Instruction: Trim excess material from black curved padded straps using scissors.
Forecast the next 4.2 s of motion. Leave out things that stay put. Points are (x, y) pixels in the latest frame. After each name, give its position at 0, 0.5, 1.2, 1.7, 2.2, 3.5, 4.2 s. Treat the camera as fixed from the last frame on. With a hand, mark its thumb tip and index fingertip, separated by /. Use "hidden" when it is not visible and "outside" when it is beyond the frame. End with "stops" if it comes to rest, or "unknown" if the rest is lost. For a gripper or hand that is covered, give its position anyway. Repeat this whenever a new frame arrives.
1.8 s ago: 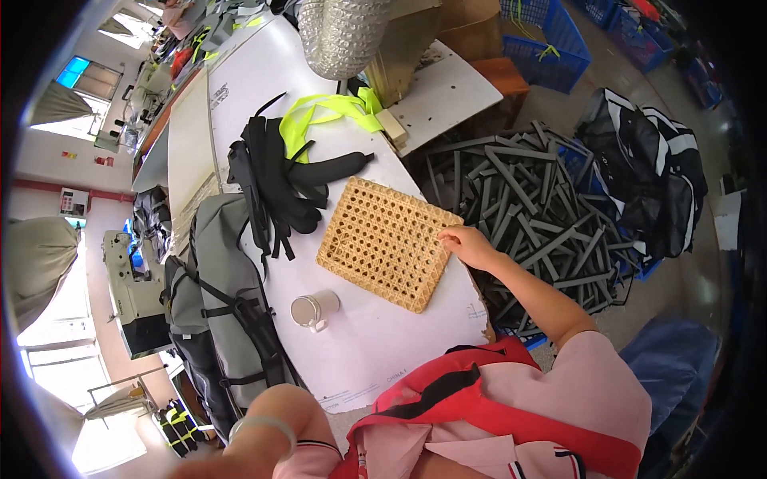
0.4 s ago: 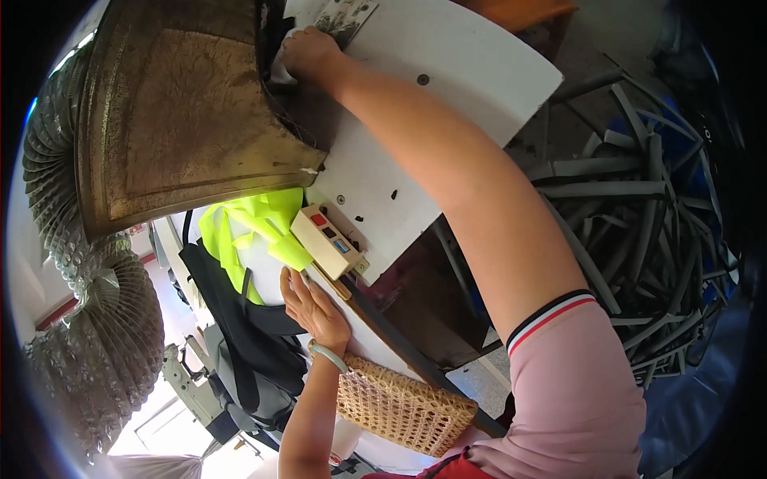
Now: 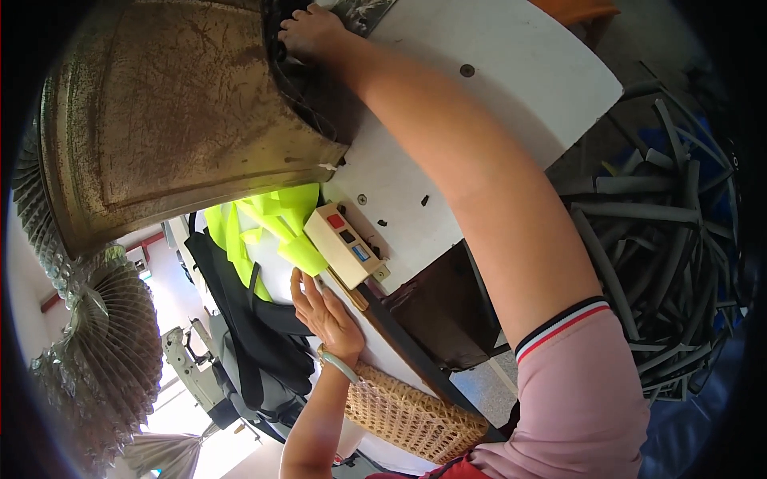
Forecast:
black-handled scissors: hidden hidden hidden hidden hidden (526, 183) (434, 457)
left hand: (327, 292)/(306, 268) (328, 295)/(305, 270) (326, 298)/(304, 273) (330, 295)/(310, 270) (331, 292)/(310, 268) (336, 280)/(310, 258) (431, 455)/(451, 451)
right hand: (291, 44)/(278, 39) (275, 42)/(272, 37) (268, 35)/(273, 29) (269, 35)/(274, 24) (288, 35)/(294, 29) (587, 258)/(578, 250) (450, 475)/(450, 468)

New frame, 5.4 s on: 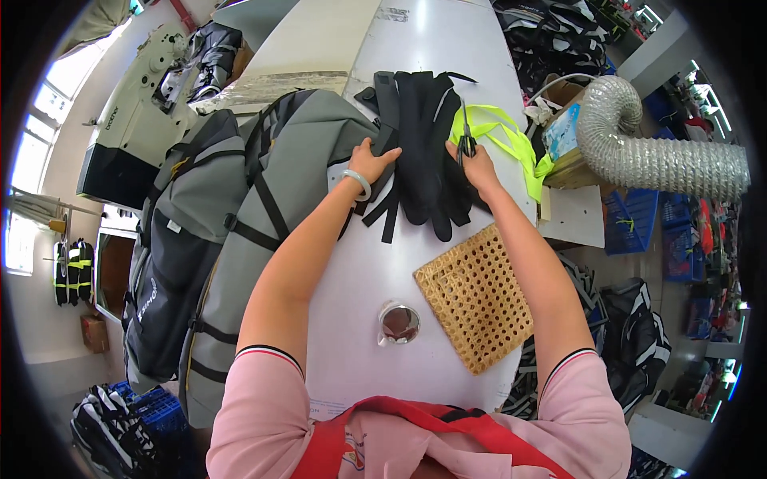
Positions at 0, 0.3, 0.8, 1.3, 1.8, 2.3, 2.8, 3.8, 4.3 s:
black-handled scissors: (466, 134) (434, 124) (457, 137) (553, 83) (409, 417) (449, 369) (468, 404) outside outside
bundle of black padded straps: (419, 144) (415, 147) (432, 158) (504, 173) (337, 390) (388, 387) (393, 392) stops
black curved padded strap: hidden hidden hidden hidden hidden (387, 398) (381, 398) (359, 478) (265, 476)
left hand: (400, 152)/(366, 138) (402, 144)/(389, 157) (427, 141)/(429, 146) (499, 107)/(493, 81) (411, 447)/(409, 410) (392, 412)/(394, 404) (388, 419)/(390, 415) outside outside
right hand: (447, 145)/(462, 155) (413, 136)/(449, 134) (438, 131)/(438, 144) (526, 73)/(504, 79) (417, 452)/(418, 405) (447, 393)/(460, 369) (456, 419)/(466, 412) outside outside

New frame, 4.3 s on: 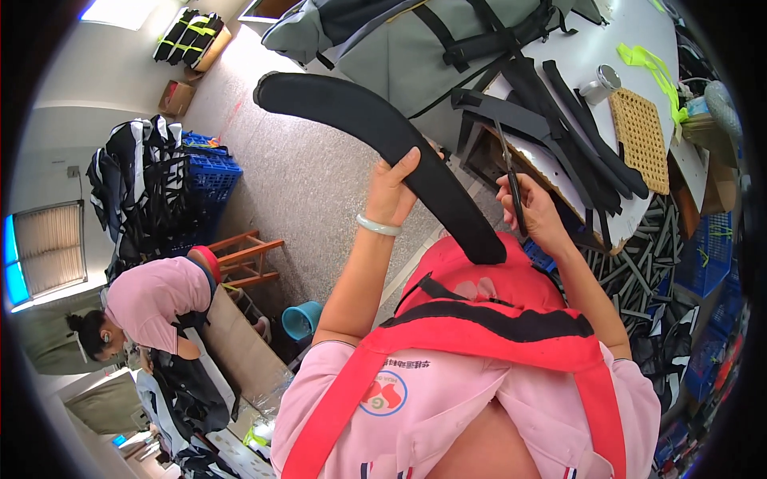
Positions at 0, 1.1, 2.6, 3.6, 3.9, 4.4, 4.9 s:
black-handled scissors: (512, 177) (545, 130) (509, 220) (575, 212) (587, 213) (599, 219) (603, 217)
black curved padded strap: (395, 141) (467, 242) (458, 268) (485, 269) (488, 276) (483, 287) (485, 286)
left hand: (415, 152)/(420, 143) (470, 231)/(457, 214) (465, 202)/(464, 188) (542, 225)/(541, 207) (552, 239)/(554, 219) (559, 259)/(564, 233) (565, 262)/(571, 241)
right hand: (501, 196)/(500, 186) (511, 159)/(524, 153) (503, 258)/(519, 218) (573, 259)/(587, 220) (592, 262)/(601, 222) (607, 265)/(621, 218) (614, 255)/(623, 208)

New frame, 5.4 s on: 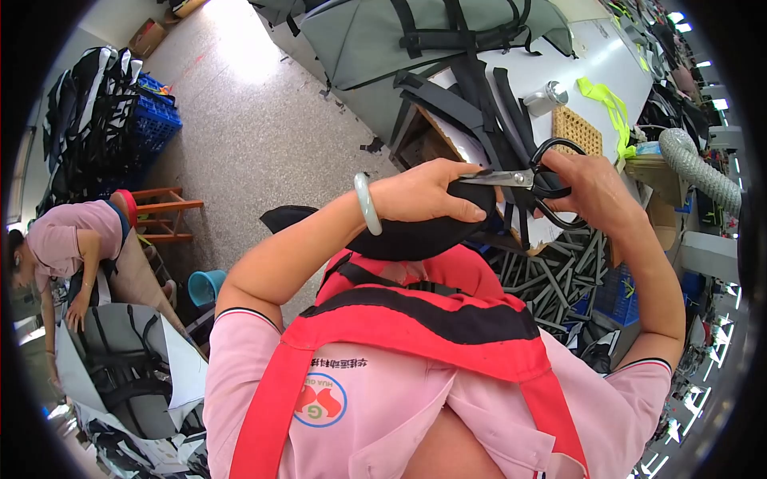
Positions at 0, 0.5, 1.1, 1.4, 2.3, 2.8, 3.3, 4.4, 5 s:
black-handled scissors: (525, 180) (488, 140) (437, 150) (425, 169) (441, 176) (431, 172) (434, 177) (422, 181) (421, 181)
black curved padded strap: (389, 242) (397, 207) (290, 113) (293, 115) (284, 105) (295, 110) (289, 109) (306, 96) (305, 102)
left hand: (479, 218)/(489, 198) (430, 162)/(427, 146) (362, 122)/(359, 106) (372, 127)/(372, 110) (380, 156)/(374, 130) (378, 145)/(375, 122) (373, 146)/(369, 120) (368, 163)/(362, 132) (364, 168)/(361, 141)
right hand: (545, 206)/(550, 166) (460, 169)/(462, 152) (419, 203)/(437, 162) (410, 228)/(433, 176) (433, 226)/(452, 198) (423, 234)/(439, 183) (425, 226)/(439, 193) (418, 231)/(437, 190) (414, 224)/(434, 194)

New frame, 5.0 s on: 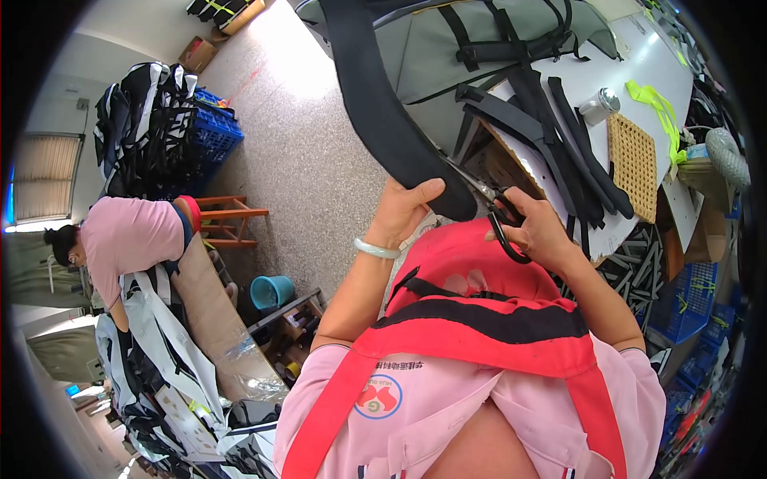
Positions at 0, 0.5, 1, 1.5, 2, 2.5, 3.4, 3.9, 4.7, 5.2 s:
black-handled scissors: (491, 195) (483, 187) (486, 189) (489, 191) (482, 186) (483, 185) (489, 189) (486, 189) (497, 189) (484, 180)
black curved padded strap: (379, 120) (388, 113) (392, 114) (398, 116) (398, 116) (402, 119) (407, 124) (430, 123) (403, 148) (396, 141)
left hand: (438, 183)/(434, 157) (439, 172)/(436, 153) (438, 168)/(436, 149) (443, 175)/(442, 156) (437, 167)/(436, 149) (436, 169)/(436, 152) (424, 148)/(431, 138) (454, 161)/(455, 153) (423, 171)/(419, 148) (433, 171)/(427, 146)
right hand: (486, 237)/(503, 208) (487, 232)/(500, 194) (490, 235)/(501, 197) (488, 225)/(502, 200) (491, 222)/(500, 192) (499, 233)/(503, 191) (492, 221)/(502, 195) (487, 220)/(492, 204) (509, 230)/(509, 194) (491, 223)/(498, 185)

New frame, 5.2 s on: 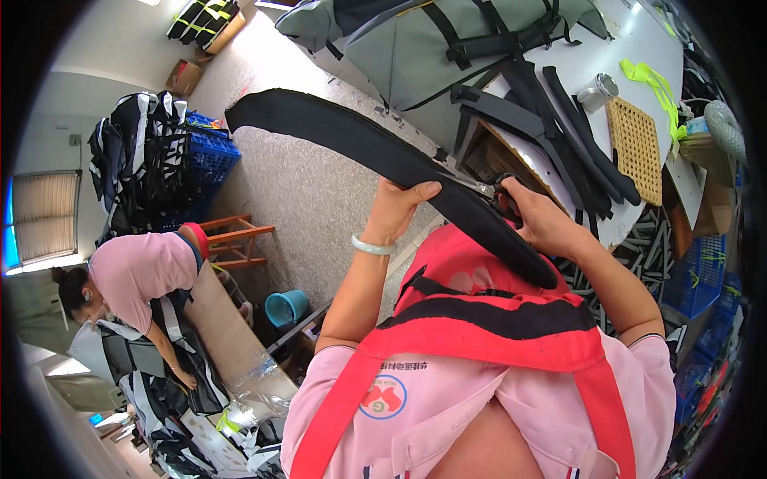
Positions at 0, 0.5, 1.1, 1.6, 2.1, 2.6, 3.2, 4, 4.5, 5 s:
black-handled scissors: (489, 190) (489, 184) (492, 185) (499, 188) (542, 182) (553, 175) (528, 154) (544, 180) (548, 178) (561, 191)
black curved padded strap: (395, 159) (394, 154) (392, 142) (420, 142) (492, 133) (515, 141) (512, 142) outside stops
left hand: (437, 187)/(427, 162) (438, 184)/(429, 160) (426, 173)/(418, 149) (454, 174)/(447, 148) (504, 153)/(503, 134) (528, 158)/(523, 135) (509, 139)/(511, 128) outside/(439, 3) (492, 134)/(510, 111) (518, 140)/(542, 124)
right hand: (499, 234)/(504, 193) (511, 227)/(507, 186) (515, 229)/(510, 188) (506, 223)/(513, 195) (544, 215)/(553, 187) (559, 203)/(570, 187) (529, 179)/(531, 173) (531, 186)/(539, 192) (537, 184)/(544, 193) (549, 196)/(557, 204)

